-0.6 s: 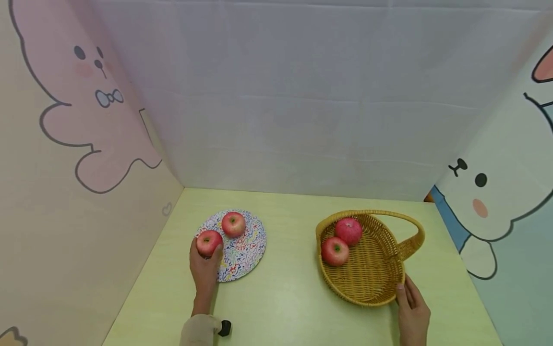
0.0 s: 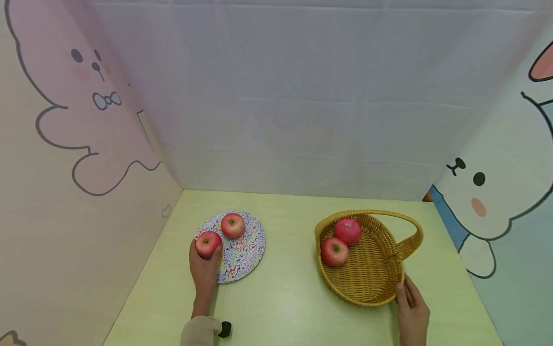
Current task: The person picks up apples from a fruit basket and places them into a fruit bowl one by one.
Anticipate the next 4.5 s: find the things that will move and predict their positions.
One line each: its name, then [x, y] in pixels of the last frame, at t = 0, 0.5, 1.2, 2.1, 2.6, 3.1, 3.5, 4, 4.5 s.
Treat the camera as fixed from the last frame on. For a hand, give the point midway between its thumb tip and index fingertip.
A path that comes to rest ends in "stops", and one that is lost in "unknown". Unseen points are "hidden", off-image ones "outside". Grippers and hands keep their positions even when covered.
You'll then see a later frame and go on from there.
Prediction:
left hand: [206, 243] [205, 244] [200, 242] [228, 233] [254, 239] [268, 245] [284, 248] [310, 260] [331, 259]

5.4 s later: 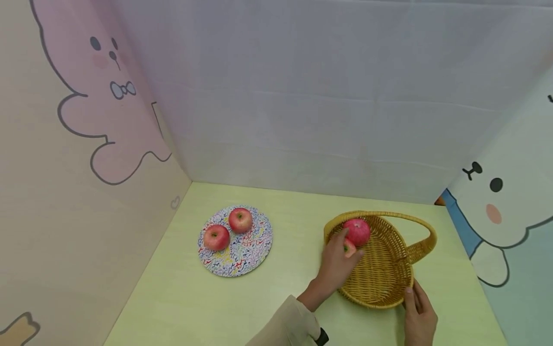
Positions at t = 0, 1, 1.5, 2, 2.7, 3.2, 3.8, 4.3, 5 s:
dark pink-red apple: [357, 232] [358, 231] [358, 230] [359, 229] [361, 228] [365, 227] [372, 242] [369, 252] [354, 268]
left hand: [356, 238] [354, 231] [359, 235] [360, 236] [362, 236] [366, 234] [372, 240] [367, 251] [350, 269]

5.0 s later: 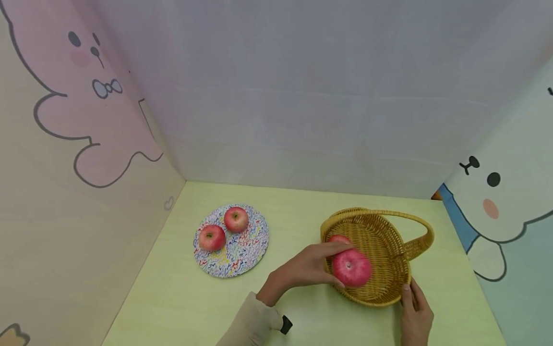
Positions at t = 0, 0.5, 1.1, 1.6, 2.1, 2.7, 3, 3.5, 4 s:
dark pink-red apple: [352, 268] [325, 262] [291, 244] [269, 236] [255, 236] [250, 238] stops
left hand: [347, 268] [321, 263] [290, 244] [266, 235] [253, 234] [248, 236] stops

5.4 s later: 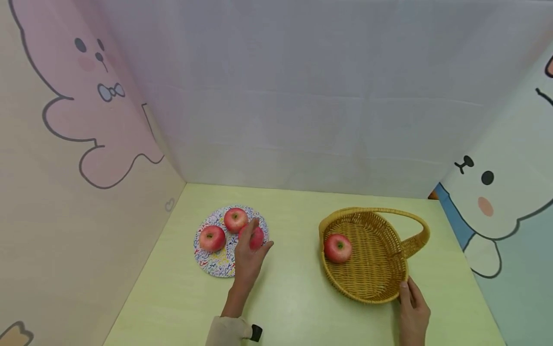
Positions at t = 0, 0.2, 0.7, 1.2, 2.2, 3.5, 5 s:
red and yellow apple: [338, 248] [338, 248] [338, 248] [338, 248] [338, 248] [343, 245] [349, 242]
left hand: [263, 232] [274, 237] [299, 248] [326, 262] [344, 253] [342, 244] [347, 242]

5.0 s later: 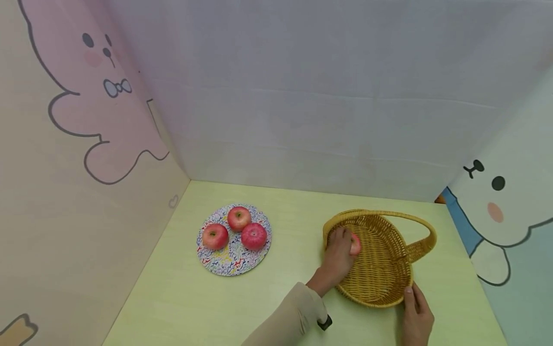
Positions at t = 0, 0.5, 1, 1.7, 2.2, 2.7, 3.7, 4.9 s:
red and yellow apple: [353, 244] [357, 248] [367, 255] [351, 260] [329, 254] [299, 248] [248, 248] [234, 251]
left hand: [351, 244] [360, 250] [367, 257] [352, 263] [330, 257] [302, 248] [248, 244] [233, 249]

